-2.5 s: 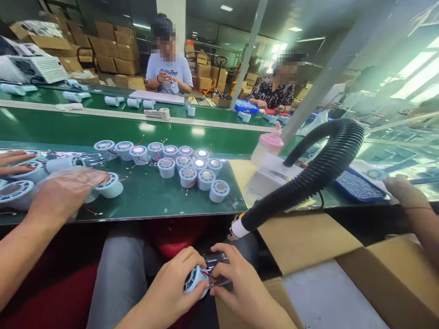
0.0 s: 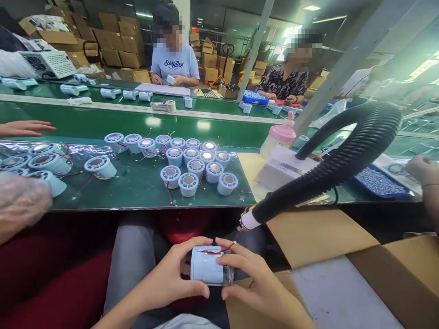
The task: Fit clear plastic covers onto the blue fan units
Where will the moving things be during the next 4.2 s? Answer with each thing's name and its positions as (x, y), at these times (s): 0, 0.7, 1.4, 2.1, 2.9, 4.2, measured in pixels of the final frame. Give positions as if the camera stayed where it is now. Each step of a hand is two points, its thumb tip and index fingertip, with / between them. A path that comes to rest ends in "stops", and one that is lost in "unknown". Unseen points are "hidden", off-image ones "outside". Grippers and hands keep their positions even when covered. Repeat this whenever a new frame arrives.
blue fan unit: (207, 265) (207, 276) (210, 283) (214, 288) (210, 277) (213, 273)
clear plastic cover: (225, 268) (222, 278) (220, 283) (223, 289) (213, 277) (215, 273)
left hand: (211, 296)/(210, 242) (209, 319)/(213, 250) (204, 328)/(214, 254) outside/(216, 260) (202, 314)/(207, 246) (203, 286)/(210, 249)
right hand: (219, 295)/(214, 264) (223, 315)/(221, 265) (232, 289)/(223, 268) (229, 248)/(209, 287) (220, 311)/(217, 263) (225, 309)/(223, 255)

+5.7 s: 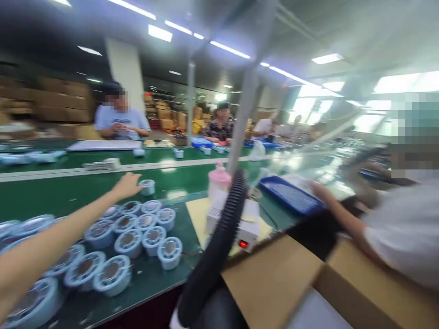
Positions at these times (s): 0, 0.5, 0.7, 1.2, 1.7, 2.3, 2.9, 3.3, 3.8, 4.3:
blue fan unit: (113, 274) (113, 281) (101, 305) outside outside outside outside outside outside outside

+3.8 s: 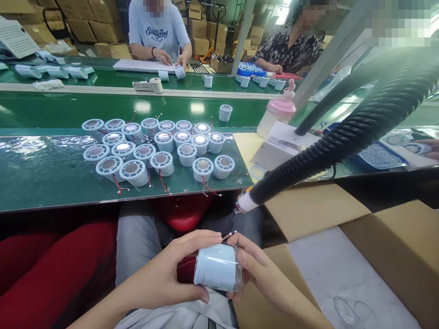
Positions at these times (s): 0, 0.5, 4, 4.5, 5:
blue fan unit: (216, 267) (219, 267) (223, 93) stops
blue fan unit: (202, 169) (202, 169) hidden (184, 226) (192, 249)
clear plastic cover: (227, 269) (227, 268) (223, 93) stops
left hand: (210, 303)/(220, 240) (212, 306)/(226, 252) unknown
right hand: (233, 244)/(225, 254) (234, 239)/(226, 292) unknown

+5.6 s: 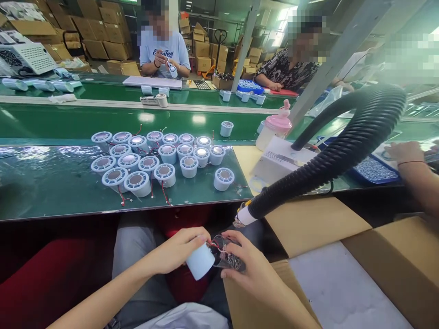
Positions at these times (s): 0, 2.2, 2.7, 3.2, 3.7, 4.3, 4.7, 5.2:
blue fan unit: (200, 260) (39, 185) stops
blue fan unit: (115, 178) (108, 194) (134, 214) (164, 237) (198, 263) (209, 263) (206, 271) (209, 277)
clear plastic cover: (228, 254) hidden hidden (214, 258) (221, 261) (221, 264) (222, 273) (224, 277)
left hand: (211, 237)/(211, 250) (105, 199)/(134, 183) unknown

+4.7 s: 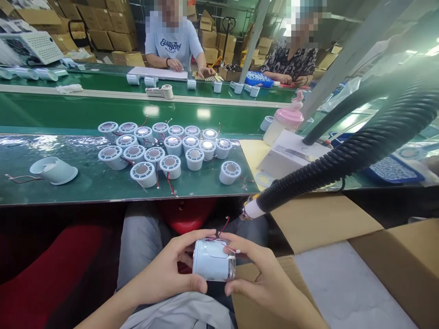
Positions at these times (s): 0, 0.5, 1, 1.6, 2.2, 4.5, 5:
blue fan unit: (211, 260) (214, 266) (214, 269) (217, 272) (219, 264) (211, 109) (211, 109)
blue fan unit: (143, 174) (143, 174) (143, 174) (143, 174) (143, 174) (138, 179) (140, 185)
clear plastic cover: (226, 263) (228, 267) (227, 271) (227, 274) (222, 265) (211, 109) (211, 109)
left hand: (209, 289)/(213, 234) (207, 301)/(213, 238) (207, 304)/(216, 241) (210, 307)/(222, 249) (211, 291)/(216, 235) (136, 189)/(143, 169) (151, 185)/(136, 177)
right hand: (223, 291)/(221, 252) (230, 292)/(227, 248) (234, 255)/(227, 251) (234, 240)/(227, 300) (234, 283)/(226, 247) unknown

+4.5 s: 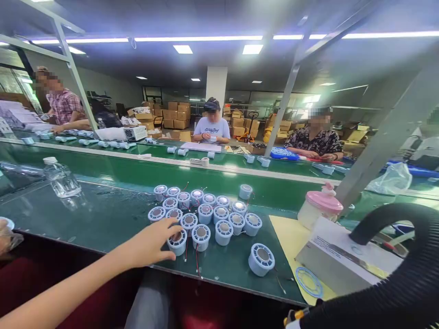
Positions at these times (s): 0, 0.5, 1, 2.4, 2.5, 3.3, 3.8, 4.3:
blue fan unit: (177, 241) (174, 249) outside outside outside outside outside outside
left hand: (173, 252)/(182, 232) (186, 251)/(174, 237) (209, 316)/outside outside outside outside unknown

